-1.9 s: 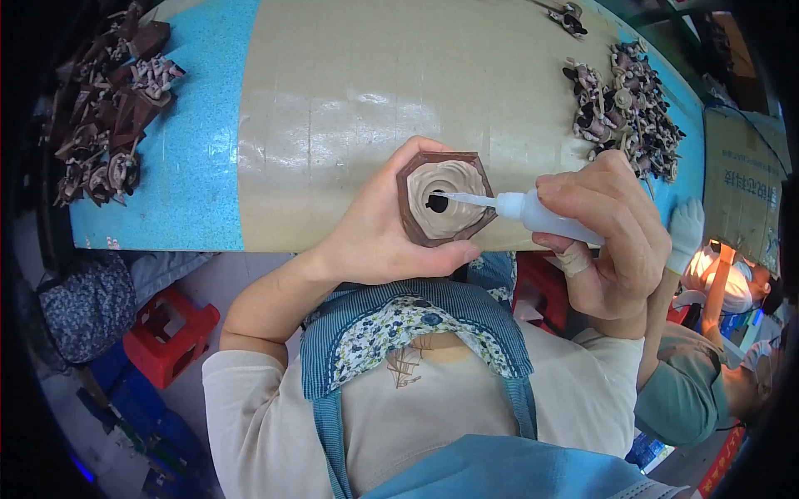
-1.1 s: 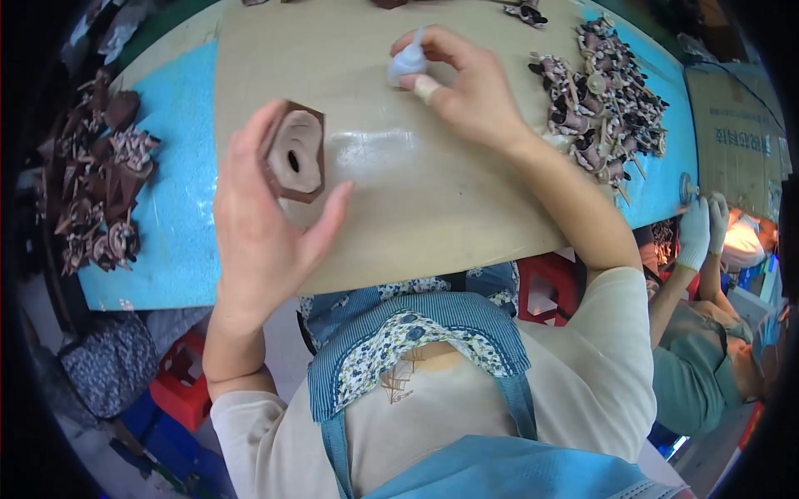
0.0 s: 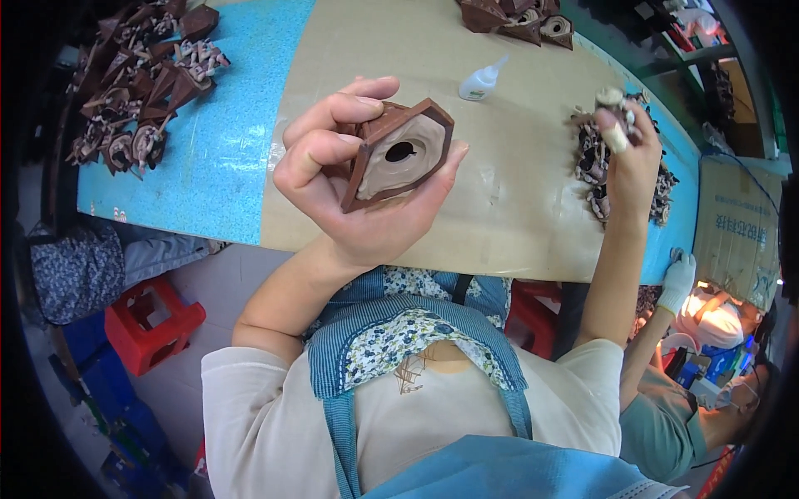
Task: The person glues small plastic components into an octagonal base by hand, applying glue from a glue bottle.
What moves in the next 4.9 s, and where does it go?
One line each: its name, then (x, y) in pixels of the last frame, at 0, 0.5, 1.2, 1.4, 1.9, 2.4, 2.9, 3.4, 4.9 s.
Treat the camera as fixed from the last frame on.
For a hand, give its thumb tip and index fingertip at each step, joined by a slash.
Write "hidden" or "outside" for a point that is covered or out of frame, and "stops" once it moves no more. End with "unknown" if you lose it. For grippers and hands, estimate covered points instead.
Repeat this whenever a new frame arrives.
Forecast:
brown polygonal base: (397, 155) (371, 160) (454, 194) (447, 191) (471, 226) (473, 246) (453, 243) (217, 92) hidden
small plastic figurine: (614, 116) (534, 171) (532, 214) (528, 217) (512, 235) (501, 253) (476, 240) (239, 79) hidden
pile of plastic figurines: (624, 165) (624, 165) (624, 165) (624, 165) (624, 165) (624, 165) (624, 165) (624, 165) (586, 121)
left hand: (453, 154)/(350, 129) (446, 147)/(292, 162) (502, 244)/(487, 173) (496, 230)/(467, 174) (481, 273)/(491, 193) (487, 288)/(498, 218) (434, 272)/(486, 242) (261, 104)/(212, 51) (450, 2)/outside
right hand: (599, 113)/(605, 103) (524, 175)/(536, 153) (507, 228)/(515, 194) (499, 225)/(516, 200) (504, 250)/(510, 221) (490, 267)/(498, 243) (518, 237)/(478, 222) (680, 160)/(697, 150) (523, 99)/(534, 65)

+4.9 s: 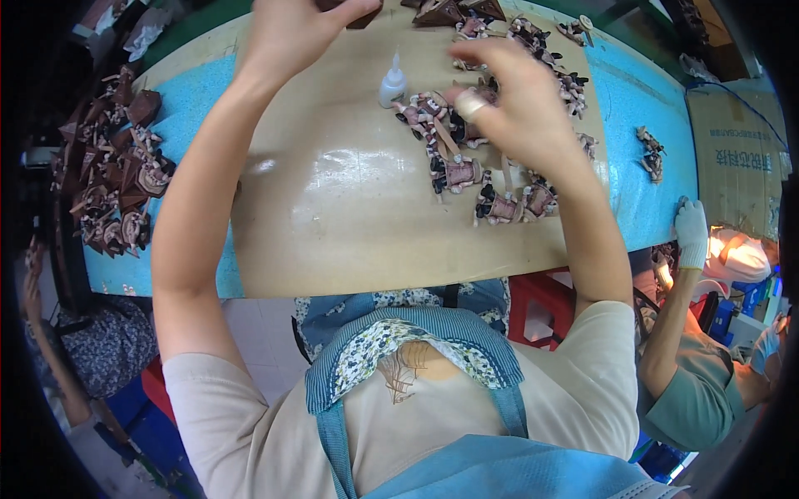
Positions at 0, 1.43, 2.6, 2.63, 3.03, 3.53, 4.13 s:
white glue bottle: (393, 85) (499, 229) (503, 141) (498, 131) (399, 58) stops
brown polygonal base: (358, 11) (394, 229) (374, 233) (371, 229) (324, 194) (347, 205) (317, 226)
small plastic figurine: (456, 172) (456, 172) (456, 172) (456, 172) (456, 172) (441, 181) (417, 216)
small plastic figurine: (423, 115) (423, 115) (423, 115) (423, 115) (423, 115) (419, 120) (389, 150)
left hand: (355, 16)/outside (438, 278)/(398, 191) (420, 277)/(380, 201) (411, 271)/(371, 197) (356, 232)/(309, 150) (396, 224)/(312, 177) (385, 205)/(266, 226)
right hand: (455, 91)/(458, 51) (494, 243)/(499, 206) (509, 157)/(514, 107) (500, 138)/(503, 95) (416, 54)/(408, 28) (447, 198)/(448, 162) (419, 229)/(435, 191)

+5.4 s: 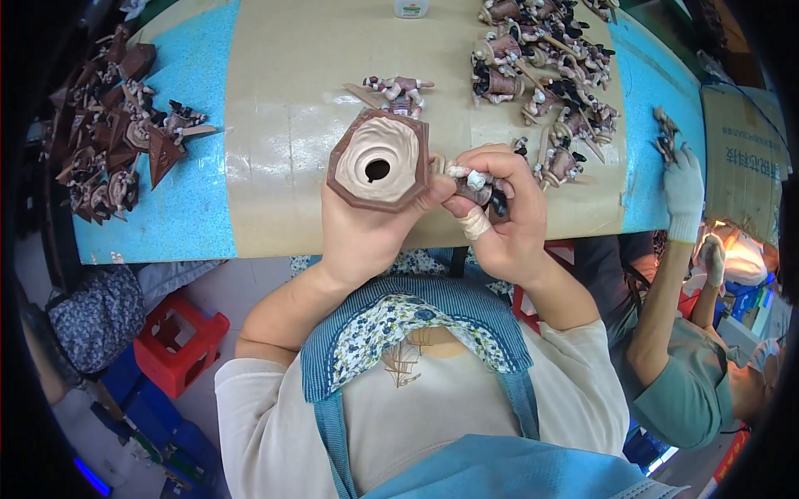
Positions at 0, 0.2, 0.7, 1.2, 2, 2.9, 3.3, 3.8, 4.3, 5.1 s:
white glue bottle: (411, 6) (411, 6) (411, 6) hidden hidden outside (538, 68) (515, 171) (490, 209) (452, 27)
brown polygonal base: (378, 162) (390, 180) (382, 181) (427, 215) (429, 212) hidden hidden hidden hidden hidden
brown polygonal base: hidden hidden hidden hidden hidden hidden (302, 167) (381, 185) (406, 197) (332, 175)
small plastic figurine: (474, 187) (483, 178) (498, 181) (430, 226) (446, 195) hidden hidden hidden hidden hidden
left hand: (449, 193)/(409, 139) (455, 209)/(424, 147) (427, 249)/(398, 139) (451, 258)/(442, 168) (442, 271)/(461, 181) outside (289, 152)/(304, 124) (411, 241)/(396, 145) (439, 251)/(426, 163) (352, 217)/(327, 141)
right hand: (448, 200)/(462, 167) (460, 199)/(465, 163) (478, 210)/(492, 166) (459, 245)/(449, 214) (469, 210)/(437, 168) outside (530, 75)/(530, 33) (502, 193)/(504, 143) (498, 227)/(489, 184) (447, 42)/(450, 3)

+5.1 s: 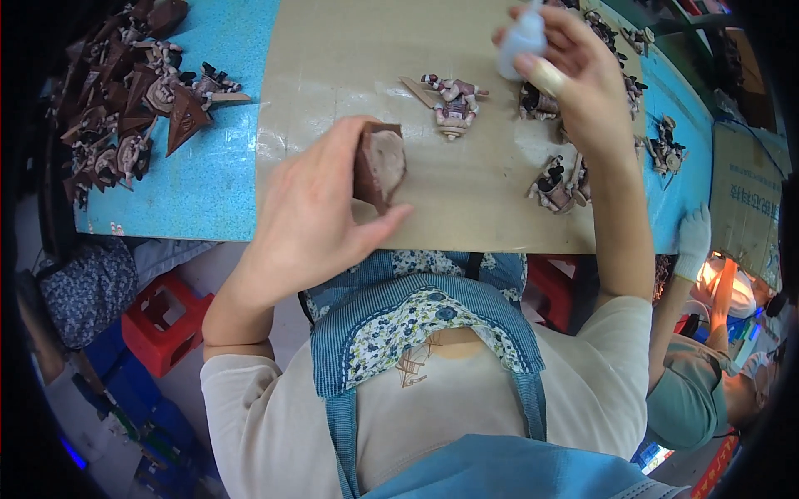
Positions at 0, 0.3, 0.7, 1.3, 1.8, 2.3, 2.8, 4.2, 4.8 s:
white glue bottle: (522, 44) (459, 14) (456, 18) (456, 18) (456, 18) (456, 18) (456, 18) (507, 38) (580, 169)
brown polygonal base: (381, 167) (335, 135) (340, 148) (357, 153) (409, 132) (470, 157) (477, 182) hidden hidden
brown polygonal base: hidden hidden hidden hidden hidden hidden hidden outside (445, 177)
small plastic figurine: (454, 106) (454, 106) (454, 106) (519, 113) (540, 132) (501, 161) (507, 192) hidden hidden
left hand: (395, 213)/(380, 132) (356, 174)/(326, 90) (393, 151)/(301, 107) (451, 152)/(280, 109) (462, 182)/(396, 94) (507, 192)/(471, 116) (501, 195)/(485, 141) outside (480, 231)/(463, 138)
right hand: (514, 56)/(518, 18) (475, 26)/(467, 3) (501, 114)/(461, 79) (530, 107)/(514, 85) (553, 132)/(541, 87) (510, 174)/(505, 162) (498, 203)/(499, 202) (490, 47)/(488, 18) (561, 184)/(570, 140)

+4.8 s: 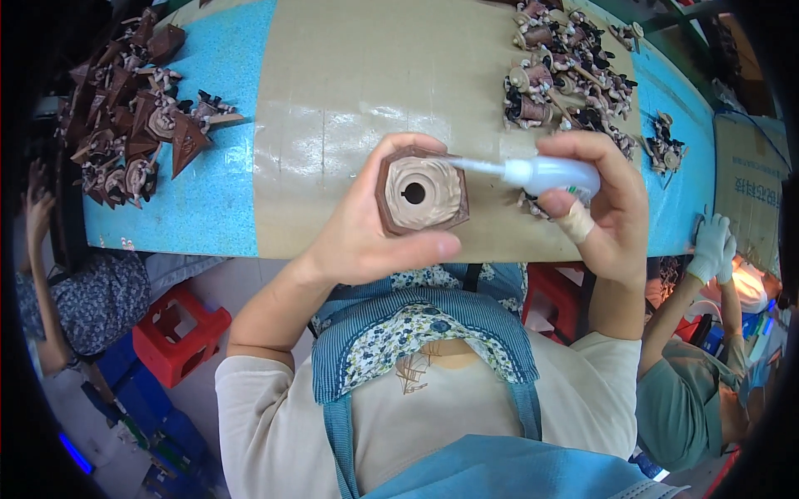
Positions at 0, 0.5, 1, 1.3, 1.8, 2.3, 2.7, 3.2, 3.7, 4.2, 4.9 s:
white glue bottle: (556, 177) (533, 224) (529, 219) (521, 124) (435, 59) stops
brown polygonal base: (422, 192) (440, 206) (437, 204) (403, 190) (363, 162) (432, 193) (401, 183) (449, 193) (475, 208) (461, 216) (457, 214)
small plastic figurine: (533, 206) (533, 206) (533, 206) (533, 206) (533, 206) (545, 190) (531, 150) (516, 186) (494, 230) (475, 234) (489, 207)
left hand: (455, 244)/(441, 153) (476, 258)/(457, 174) (473, 254)/(451, 174) (430, 242)/(408, 156) (392, 191)/(347, 127) (480, 209)/(404, 168) (472, 203)/(366, 154) (477, 248)/(452, 140) (501, 239)/(486, 164) (492, 254)/(484, 170) (485, 254)/(478, 177)
right hand: (539, 193)/(547, 148) (525, 250)/(537, 207) (522, 240)/(535, 207) (518, 146)/(513, 111) (506, 114)/(489, 66) (539, 203)/(533, 170) (533, 167)/(549, 127) (513, 208)/(530, 162) (503, 240)/(503, 209) (487, 244)/(485, 218) (478, 192)/(476, 177)

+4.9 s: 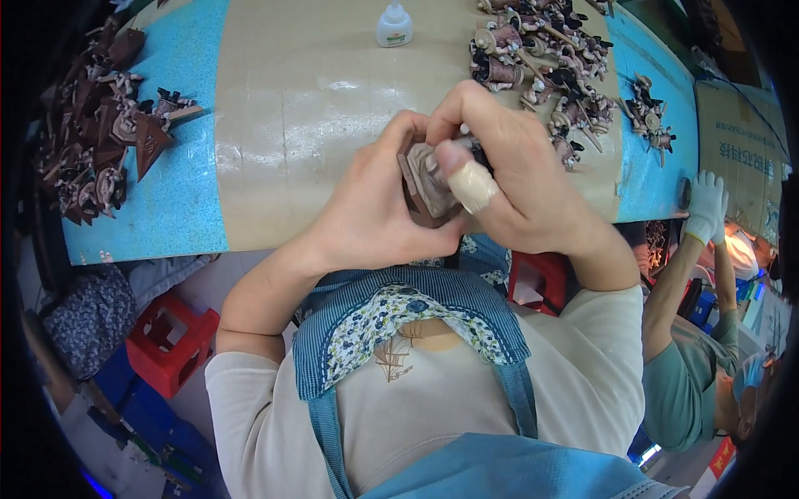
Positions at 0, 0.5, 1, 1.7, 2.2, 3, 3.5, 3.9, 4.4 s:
white glue bottle: (395, 25) (395, 25) (395, 25) (513, 26) (519, 155) (515, 126) (394, 36) (386, 35) (386, 35)
brown polygonal base: (428, 182) (415, 168) (77, 112) hidden hidden hidden hidden hidden hidden
brown polygonal base: hidden hidden hidden outside (399, 172) (382, 177) (307, 135) (377, 165) (376, 164)
left hand: (463, 222)/(447, 141) (457, 209)/(431, 122) (98, 90)/(149, 40) outside (435, 239)/(421, 139) (415, 238)/(400, 150) (337, 184)/(291, 86) (414, 190)/(349, 128) (440, 174)/(325, 149)
right hand: (447, 153)/(444, 139) (429, 145)/(427, 138) (416, 51)/outside (497, 37)/outside (511, 187)/(522, 129) (504, 163)/(512, 107) (434, 47)/(421, 16) (566, 145)/(579, 125) (528, 156)/(547, 133)

